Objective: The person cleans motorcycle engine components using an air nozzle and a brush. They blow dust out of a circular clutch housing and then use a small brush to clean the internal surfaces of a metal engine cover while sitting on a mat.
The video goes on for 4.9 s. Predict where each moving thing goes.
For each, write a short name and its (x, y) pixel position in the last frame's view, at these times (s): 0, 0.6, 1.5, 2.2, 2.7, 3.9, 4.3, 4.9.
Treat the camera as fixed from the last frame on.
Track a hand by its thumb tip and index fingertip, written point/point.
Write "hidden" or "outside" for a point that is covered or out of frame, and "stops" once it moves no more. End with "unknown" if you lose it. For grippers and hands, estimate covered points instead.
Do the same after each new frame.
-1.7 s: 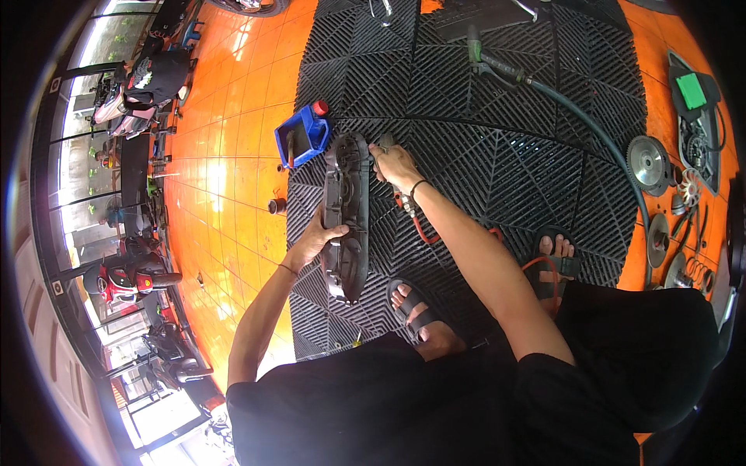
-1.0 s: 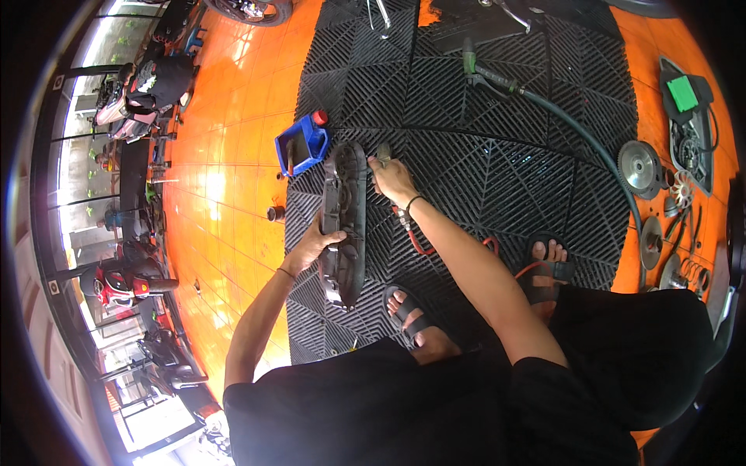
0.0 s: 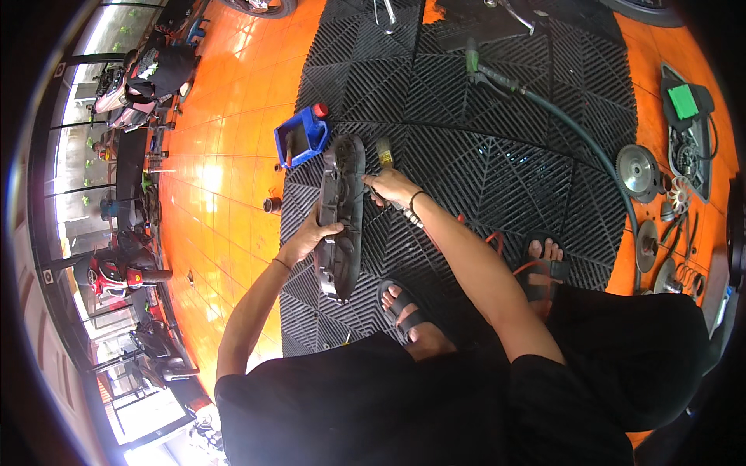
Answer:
air blow gun with red coiled hose: (382, 192) (380, 201) (374, 207) (394, 202) (394, 207) (389, 201) (363, 195) (341, 202)
left hand: (343, 229)/(331, 201) (341, 228)/(330, 202) (334, 235)/(326, 207) (351, 222)/(340, 194) (337, 231)/(335, 206) (349, 224)/(336, 205) (361, 228)/(332, 208) (355, 224)/(322, 205)
right hand: (363, 170)/(376, 195) (359, 184)/(374, 208) (354, 191)/(373, 219) (376, 179)/(371, 194) (374, 181)/(383, 197) (373, 185)/(377, 204) (345, 199)/(367, 204) (324, 205)/(342, 204)

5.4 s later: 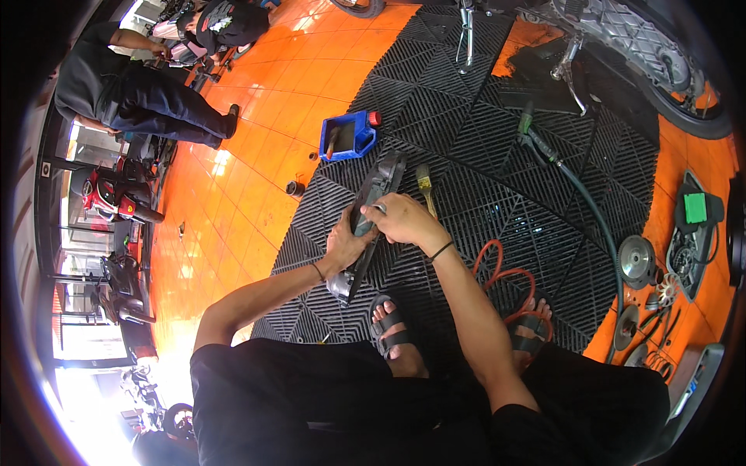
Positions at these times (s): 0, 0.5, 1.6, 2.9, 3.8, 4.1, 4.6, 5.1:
air blow gun with red coiled hose: (381, 210) (383, 204) (422, 228) (414, 241) (418, 227) (414, 221) (419, 204) (416, 214)
left hand: (378, 229)/(352, 206) (381, 230)/(352, 206) (377, 227)/(351, 205) (372, 224)/(350, 205) (366, 222)/(348, 205) (364, 222)/(348, 205) (368, 223)/(350, 205) (372, 223)/(347, 203)
right hand: (366, 205)/(379, 216) (368, 200)/(380, 207) (409, 203)/(414, 226) (410, 219)/(401, 232) (423, 204)/(406, 213) (413, 197)/(400, 210) (420, 181)/(408, 190) (405, 196)/(401, 211)

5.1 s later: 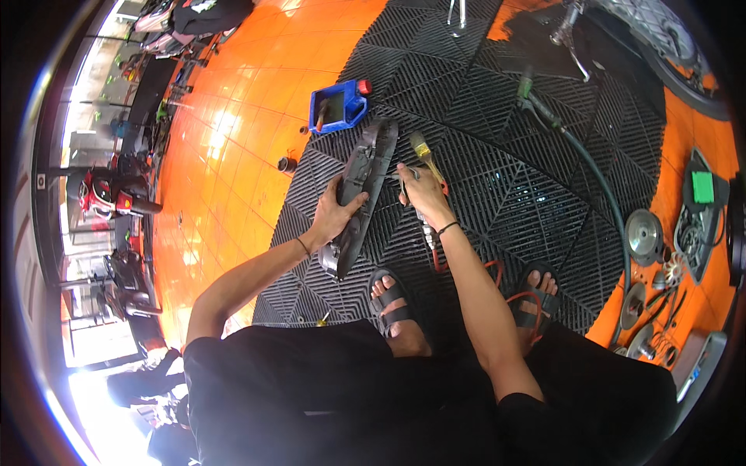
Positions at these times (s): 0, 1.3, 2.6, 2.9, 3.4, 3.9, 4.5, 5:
air blow gun with red coiled hose: (411, 184) (386, 191) (398, 183) (393, 185) (385, 195) (385, 193) (400, 170) (408, 171)
left hand: (365, 196)/(339, 177) (372, 199)/(343, 179) (355, 192)/(342, 175) (354, 192)/(338, 177) (349, 189)/(337, 176) stops
right hand: (398, 166)/(395, 182) (368, 188)/(379, 198) (389, 159)/(383, 175) (388, 159)/(381, 176) (383, 166)/(374, 179) (381, 164)/(372, 178) (400, 142)/(384, 152) (410, 144)/(398, 153)

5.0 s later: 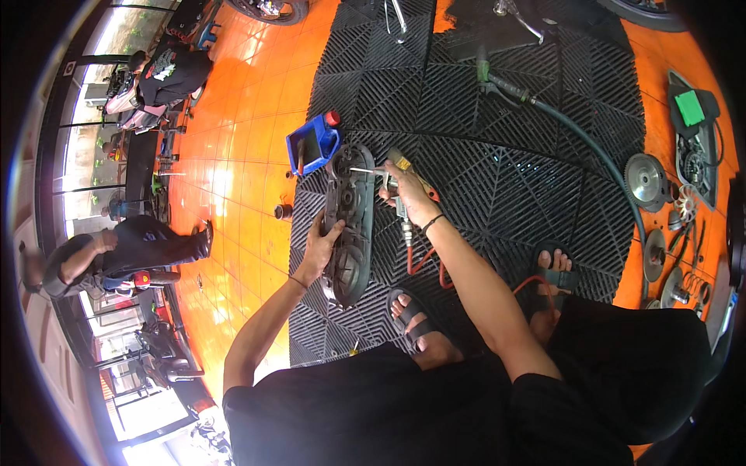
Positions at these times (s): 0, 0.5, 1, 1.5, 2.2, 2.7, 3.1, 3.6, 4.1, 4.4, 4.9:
grey metal engine cover: (349, 225) (347, 223) (350, 225) (352, 225) (361, 237) (360, 244) (363, 242) (360, 247) (357, 250) (346, 247) (335, 239)
air blow gun with red coiled hose: (394, 188) (385, 229) (361, 238) (375, 215) (419, 175) (413, 184) (395, 205) (392, 210) (365, 234) (352, 268) (347, 276)
left hand: (341, 220)/(330, 209) (340, 221)/(328, 209) (350, 221)/(334, 207) (340, 224)/(338, 211) (340, 260)/(336, 240) (335, 264)/(333, 249) (340, 253)/(341, 244) (341, 250)/(346, 244) (335, 236)/(344, 239) (330, 233)/(339, 236) (318, 221)/(313, 220)
right hand: (388, 162)/(379, 173) (364, 209)/(366, 229) (340, 245)/(352, 249) (357, 206)/(361, 219) (403, 155)/(400, 172) (395, 171)/(395, 187) (382, 217)/(386, 211) (381, 219)/(387, 207) (353, 247)/(354, 239) (344, 278)/(345, 267) (339, 284)/(340, 273)

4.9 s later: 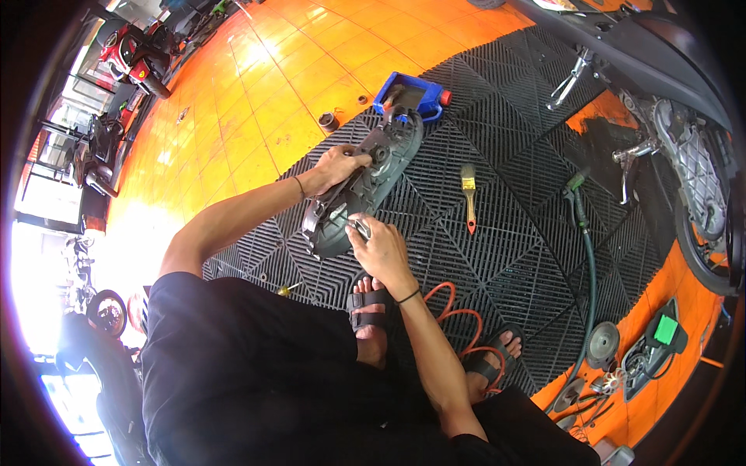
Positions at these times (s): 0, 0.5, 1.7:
grey metal engine cover: (364, 186) (364, 186) (346, 190)
air blow gun with red coiled hose: (360, 228) (370, 226) (388, 193)
left hand: (370, 161)/(356, 154) (370, 171)/(351, 155) (350, 199)/(354, 169)
right hand: (349, 229)/(354, 220) (357, 226)/(362, 221) (378, 195)/(382, 187)

